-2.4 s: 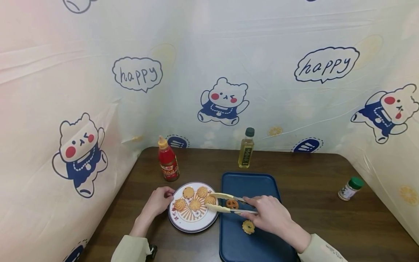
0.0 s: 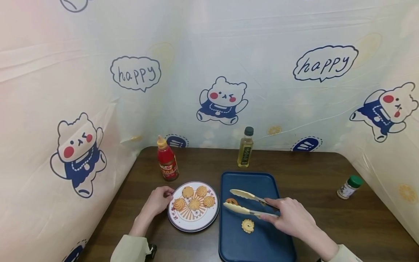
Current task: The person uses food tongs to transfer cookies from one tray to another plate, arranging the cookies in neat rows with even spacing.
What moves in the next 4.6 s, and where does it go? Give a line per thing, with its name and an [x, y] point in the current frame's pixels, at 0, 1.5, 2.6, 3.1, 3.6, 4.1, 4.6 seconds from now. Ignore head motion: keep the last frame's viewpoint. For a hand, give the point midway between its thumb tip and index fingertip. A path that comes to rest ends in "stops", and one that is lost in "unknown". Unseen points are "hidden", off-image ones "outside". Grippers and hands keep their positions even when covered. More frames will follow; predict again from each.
metal tongs with cream tips: [253, 205] [255, 211] [231, 206] [217, 211] [210, 216] stops
brown pretzel-shaped cookie: [231, 203] [231, 203] [207, 202] [192, 210] [186, 216] stops
right hand: [256, 209] [259, 215] [235, 210] [219, 213] [211, 218] stops

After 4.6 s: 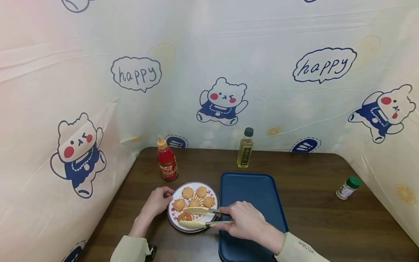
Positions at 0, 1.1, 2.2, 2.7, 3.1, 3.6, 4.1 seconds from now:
metal tongs with cream tips: [209, 218] [239, 209] [274, 234] [274, 234] [273, 233] [261, 225] [244, 217]
pale yellow ring cookie: [248, 227] [248, 227] [248, 227] [248, 226] [246, 224] [234, 217] [219, 213]
right hand: [210, 219] [242, 213] [281, 241] [282, 242] [280, 241] [267, 232] [249, 220]

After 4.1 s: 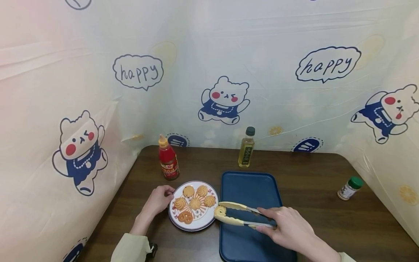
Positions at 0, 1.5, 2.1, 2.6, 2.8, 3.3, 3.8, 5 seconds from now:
metal tongs with cream tips: [245, 216] [225, 214] [226, 214] [239, 198] [255, 190] [294, 175] [305, 184] [303, 191]
pale yellow ring cookie: [220, 212] [203, 216] stops
right hand: [250, 220] [228, 216] [228, 215] [243, 202] [258, 195] [295, 185] [307, 195] [300, 204]

